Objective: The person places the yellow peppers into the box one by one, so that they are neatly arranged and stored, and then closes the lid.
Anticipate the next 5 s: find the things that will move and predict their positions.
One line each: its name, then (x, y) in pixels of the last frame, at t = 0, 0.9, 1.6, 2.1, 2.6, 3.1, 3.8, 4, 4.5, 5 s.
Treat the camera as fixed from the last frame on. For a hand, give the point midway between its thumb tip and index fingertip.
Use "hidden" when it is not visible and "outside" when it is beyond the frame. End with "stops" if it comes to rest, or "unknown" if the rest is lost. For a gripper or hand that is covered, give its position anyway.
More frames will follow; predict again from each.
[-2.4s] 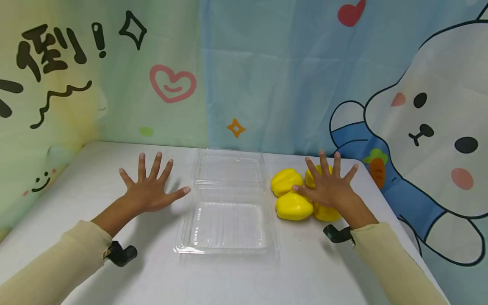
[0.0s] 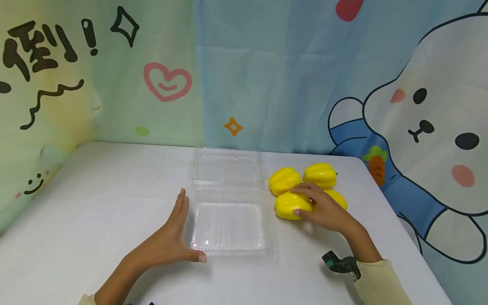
yellow bell pepper: (293, 206) (292, 205) (292, 206) (291, 204) (292, 199) (292, 195) (278, 200) (275, 202) (265, 211) (257, 219)
right hand: (296, 200) (294, 200) (294, 201) (295, 198) (299, 193) (299, 190) (287, 197) (284, 199) (273, 207) (264, 214)

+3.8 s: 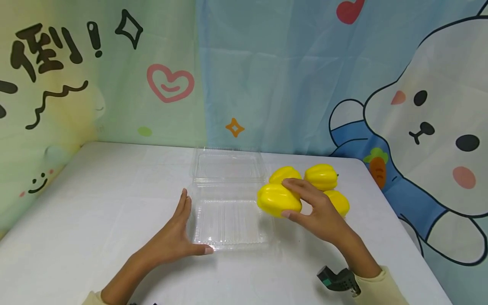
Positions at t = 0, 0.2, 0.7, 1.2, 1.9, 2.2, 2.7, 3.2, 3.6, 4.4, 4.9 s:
yellow bell pepper: (278, 200) (276, 202) (265, 211) (257, 219) (252, 227) stops
right hand: (288, 197) (285, 199) (273, 207) (265, 214) (259, 221) (259, 223) (257, 225) (257, 223) (258, 222) (258, 222) (261, 217)

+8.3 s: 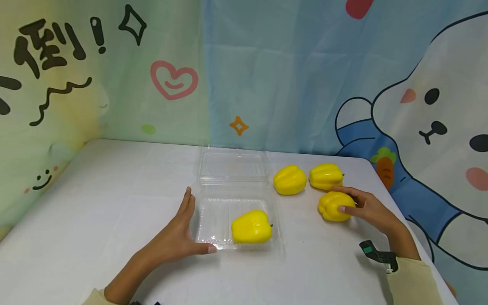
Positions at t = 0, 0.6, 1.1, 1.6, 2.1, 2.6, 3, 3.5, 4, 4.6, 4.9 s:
yellow bell pepper: (336, 207) (337, 208) (334, 209) (327, 204) (321, 202) (306, 198) (301, 193) (284, 191) (270, 191) (258, 191) (256, 193)
right hand: (337, 196) (338, 198) (336, 199) (333, 195) (327, 192) (311, 188) (306, 184) (290, 182) (277, 182) (265, 184) (262, 187)

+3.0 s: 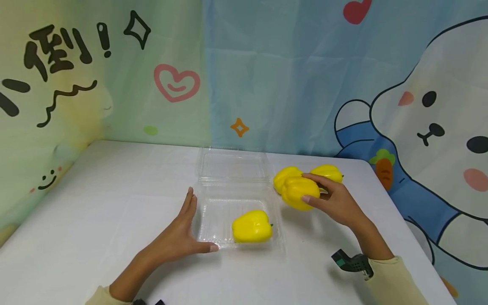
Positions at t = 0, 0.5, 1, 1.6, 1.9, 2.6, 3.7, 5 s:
yellow bell pepper: (300, 193) (284, 191) (270, 190) (258, 191) (256, 193) (255, 196) (255, 202) (255, 201)
right hand: (305, 184) (290, 183) (277, 182) (265, 184) (262, 187) (260, 190) (263, 192) (274, 182)

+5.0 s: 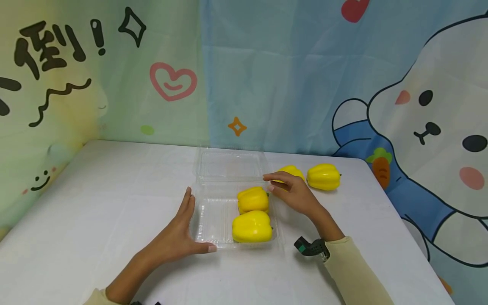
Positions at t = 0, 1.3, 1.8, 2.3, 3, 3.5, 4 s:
right hand: (272, 181) (296, 169) (295, 173) stops

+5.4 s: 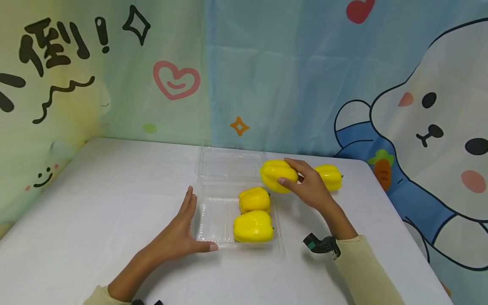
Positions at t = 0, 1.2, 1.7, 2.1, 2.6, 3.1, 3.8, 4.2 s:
yellow bell pepper: (279, 176) (251, 181) (234, 185) (222, 187) (215, 196) (218, 200) (218, 203) (218, 205)
right hand: (286, 168) (259, 175) (241, 179) (229, 182) (221, 190) (223, 193) stops

